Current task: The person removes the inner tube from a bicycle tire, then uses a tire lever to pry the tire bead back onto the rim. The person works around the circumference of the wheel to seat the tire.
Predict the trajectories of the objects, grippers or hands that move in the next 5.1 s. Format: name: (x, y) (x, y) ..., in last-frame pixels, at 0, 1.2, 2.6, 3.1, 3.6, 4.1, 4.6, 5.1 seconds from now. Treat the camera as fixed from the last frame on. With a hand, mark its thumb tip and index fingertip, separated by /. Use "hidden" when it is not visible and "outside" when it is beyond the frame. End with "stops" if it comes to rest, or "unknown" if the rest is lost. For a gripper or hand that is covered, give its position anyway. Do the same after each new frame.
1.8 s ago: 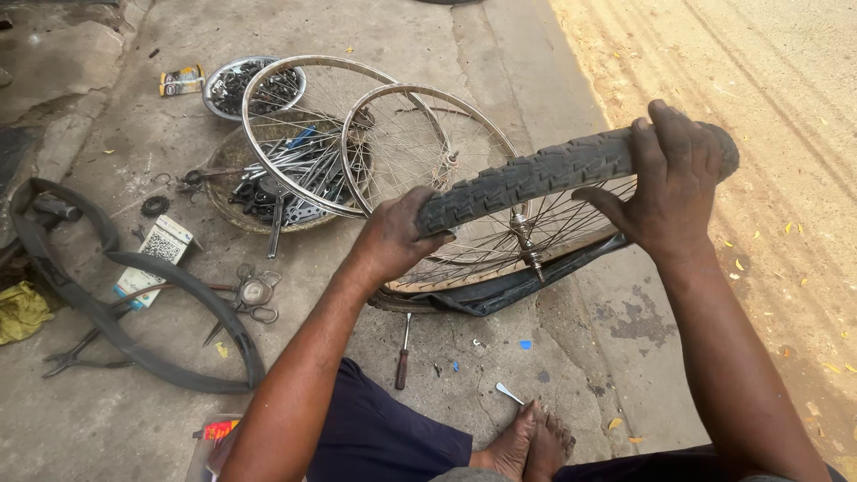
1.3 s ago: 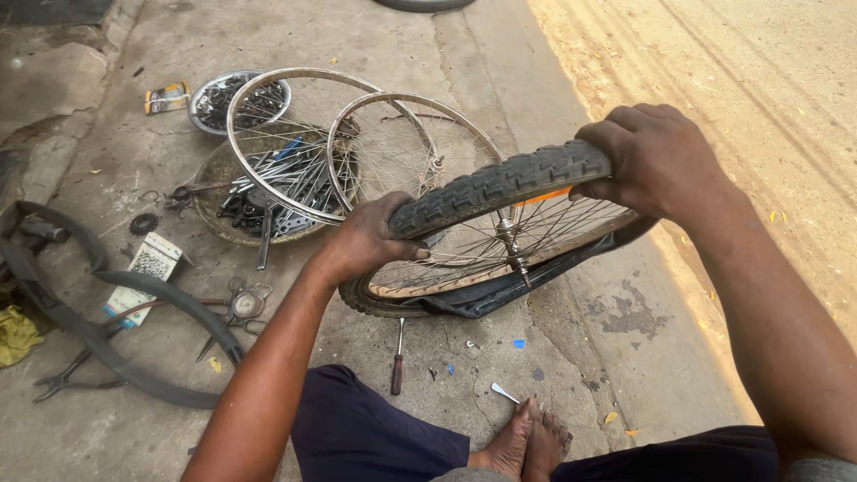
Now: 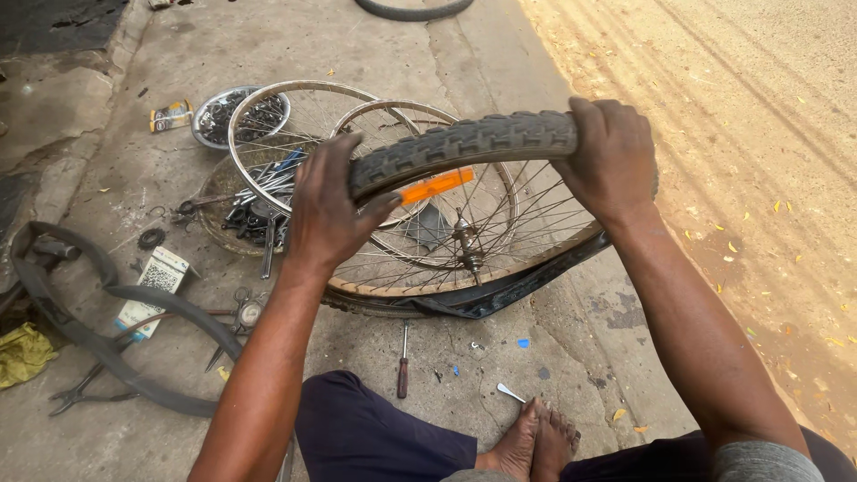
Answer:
bicycle wheel with knobby black tire and orange reflector: (469, 230) (441, 225) (499, 219) (519, 225) stops
left hand: (404, 198)/(362, 143) (418, 162)/(380, 106) (388, 203)/(358, 175) (392, 219)/(375, 199) (394, 224)/(373, 201) (391, 231)/(369, 207) stops
right hand: (543, 149)/(579, 98) (531, 162)/(551, 119) (673, 182)/(675, 159) (699, 181)/(700, 171) (482, 318)/(510, 301) (438, 325)/(457, 294) (449, 325)/(454, 293) (453, 330)/(449, 313)

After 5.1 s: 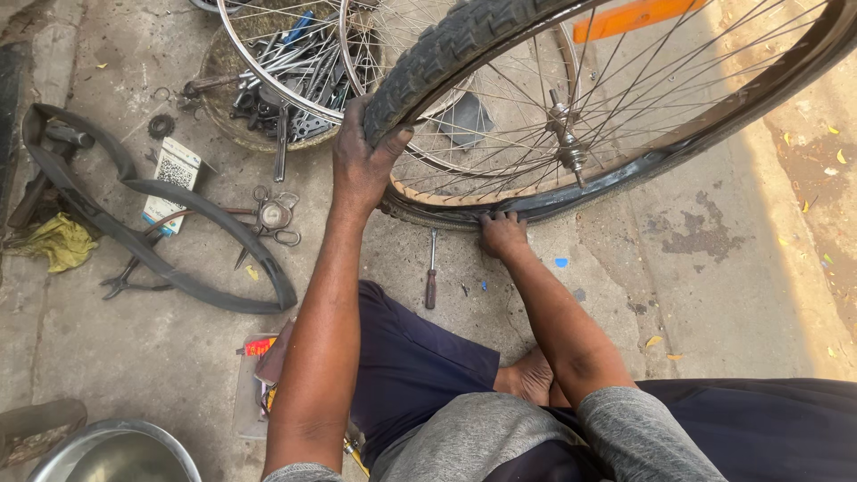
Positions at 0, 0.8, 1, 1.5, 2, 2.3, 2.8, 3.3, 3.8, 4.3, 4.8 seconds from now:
bicycle wheel with knobby black tire and orange reflector: (565, 129) (645, 138) (653, 133) (640, 142) (610, 143) (603, 145) (595, 133) (588, 129) (623, 117) (607, 113) (609, 103)
left hand: (411, 136)/(381, 101) (514, 133)/(476, 101) (557, 110)/(503, 74) (507, 112)/(459, 87) (493, 118)/(447, 101) (483, 118)/(439, 101) (477, 124)/(438, 109) (471, 125)/(420, 98) (459, 166)/(386, 102) (469, 96)/(434, 25) (487, 88)/(456, 13)
right hand: (485, 237)/(482, 218) (452, 250)/(460, 216) (453, 241)/(457, 221) (458, 234)/(459, 217) (478, 242)/(465, 229) (447, 244)/(443, 224) (416, 225)/(428, 181) (398, 220)/(400, 199) (442, 145)/(435, 114) (512, 151)/(529, 120) (431, 211)/(428, 185)

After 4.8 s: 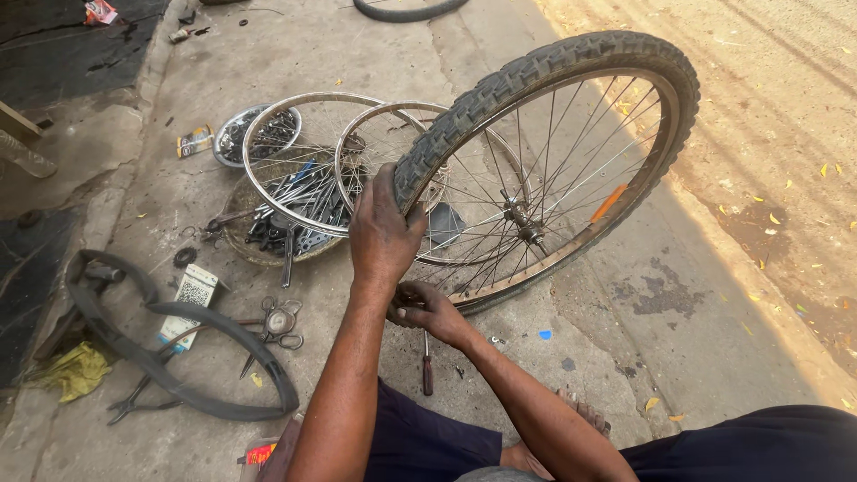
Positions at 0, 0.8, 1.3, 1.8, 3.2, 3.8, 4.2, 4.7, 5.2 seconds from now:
bicycle wheel with knobby black tire and orange reflector: (520, 208) (516, 207) (518, 209) (518, 209) (536, 237) (529, 244) (522, 234) (520, 225) (507, 216)
brown-handled screwdriver: (427, 361) (427, 361) (427, 361) (427, 361) (427, 361) (424, 377) (429, 375) (448, 331) (439, 293)
left hand: (422, 208)/(390, 165) (440, 204)/(397, 172) (427, 201)/(407, 176) (421, 210)/(371, 168) (463, 231)/(429, 210) (450, 229)/(422, 210) (439, 234)/(410, 218) (390, 238)/(358, 200) (398, 188)/(376, 188)
right hand: (401, 310)/(398, 289) (404, 264)/(387, 251) (378, 260)/(382, 228) (386, 252)/(388, 229) (420, 297)/(409, 274) (427, 387)/(428, 368) (425, 403)/(430, 392) (465, 339)/(451, 336) (456, 296)/(438, 294)

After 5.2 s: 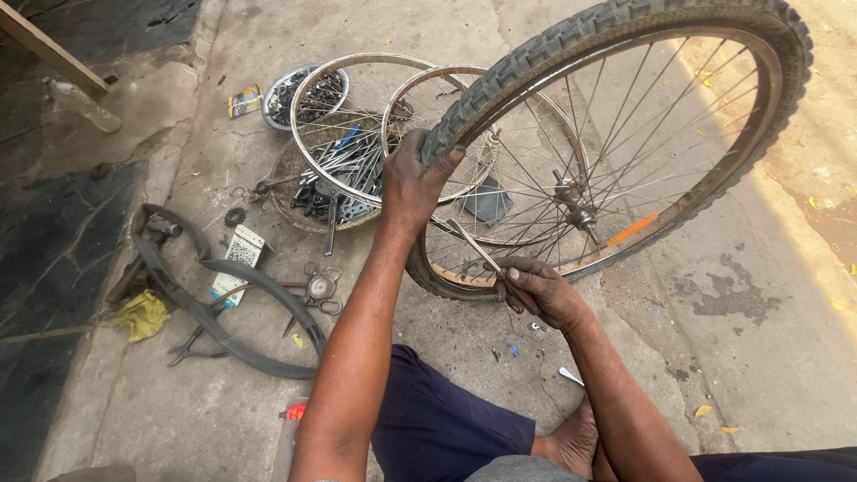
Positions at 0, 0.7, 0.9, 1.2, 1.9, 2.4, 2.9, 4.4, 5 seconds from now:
bicycle wheel with knobby black tire and orange reflector: (578, 190) (586, 196) (586, 195) (585, 191) (584, 200) (583, 201) (582, 195) (585, 201) (582, 211)
brown-handled screwdriver: (493, 265) (477, 248) (475, 244) (445, 261) hidden hidden (491, 261) (423, 287) (451, 289)
left hand: (462, 151)/(437, 150) (464, 165)/(447, 150) (467, 162)/(446, 147) (459, 144)/(437, 139) (460, 159)/(435, 151) (467, 158)/(441, 149) (443, 180)/(425, 158) (445, 174)/(427, 167) (460, 186)/(436, 182)
right hand: (510, 270)/(491, 266) (489, 251)/(475, 249) (486, 244)/(472, 245) (448, 258)/(437, 258) (341, 273)/(341, 278) (375, 294)/(381, 304) (492, 277)/(492, 273) (414, 293)/(410, 292) (394, 297)/(389, 298)

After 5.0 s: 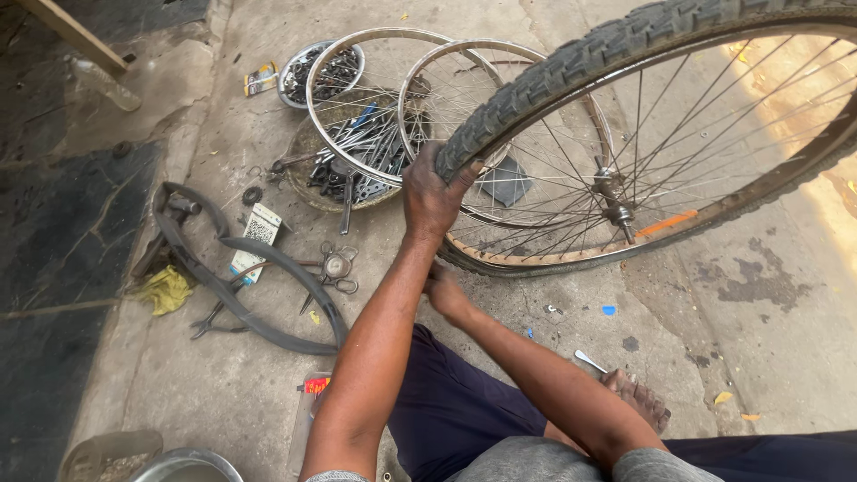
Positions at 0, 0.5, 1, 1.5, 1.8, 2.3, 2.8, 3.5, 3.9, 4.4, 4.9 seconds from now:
bicycle wheel with knobby black tire and orange reflector: (613, 187) (604, 187) (615, 186) (615, 191) (614, 182) (620, 181) (634, 186) (626, 186) (622, 179) (652, 181) (614, 174)
brown-handled screwdriver: (470, 270) (490, 272) (503, 251) (491, 241) (475, 263) (454, 271) hidden hidden (516, 293) (520, 276) (514, 232)
left hand: (483, 163)/(457, 159) (486, 168)/(453, 160) (489, 167)/(457, 158) (488, 168)/(456, 163) (482, 146)/(451, 148) (481, 140)/(452, 140) (506, 142)/(468, 141) (526, 149)/(486, 137) (454, 210)/(440, 195) (547, 173)/(503, 160) (488, 180)/(457, 152)
right hand: (411, 279)/(406, 279) (499, 291)/(494, 284) (508, 260)/(500, 245) (501, 249)/(491, 240) (480, 265)/(478, 265) (444, 282)/(445, 272) (406, 284)/(400, 279) (410, 327)/(401, 322) (497, 317)/(498, 318) (517, 300)/(512, 290) (523, 244)/(514, 227)

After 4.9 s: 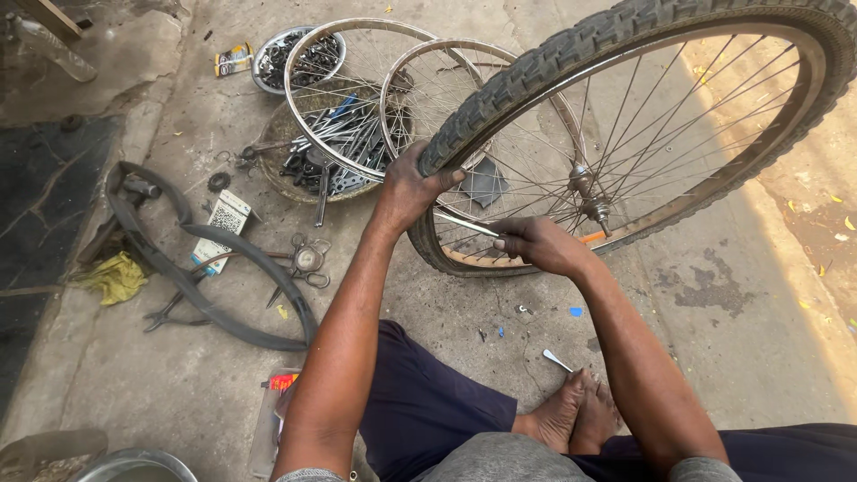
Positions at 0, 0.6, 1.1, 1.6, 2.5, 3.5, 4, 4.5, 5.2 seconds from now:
bicycle wheel with knobby black tire and orange reflector: (589, 182) (597, 186) (604, 186) (624, 193) (604, 191) (605, 194) (617, 199) (619, 203) (627, 200)
brown-handled screwdriver: (490, 233) (485, 236) (449, 258) (452, 266) (457, 277) (477, 254) (459, 287) (433, 254) (443, 262)
left hand: (470, 179)/(439, 149) (475, 174)/(454, 156) (483, 152)/(457, 142) (520, 170)/(491, 155) (492, 178)/(466, 153) (497, 170)/(468, 154) (508, 157)/(477, 148) (539, 162)/(504, 149) (556, 172)/(514, 153)
right hand: (499, 245)/(491, 228) (493, 240)/(477, 224) (450, 258)/(447, 251) (367, 253)/(359, 256) (461, 288)/(470, 285) (496, 259)/(492, 255) (452, 291)/(454, 287) (394, 262)/(382, 260) (404, 269)/(396, 268)

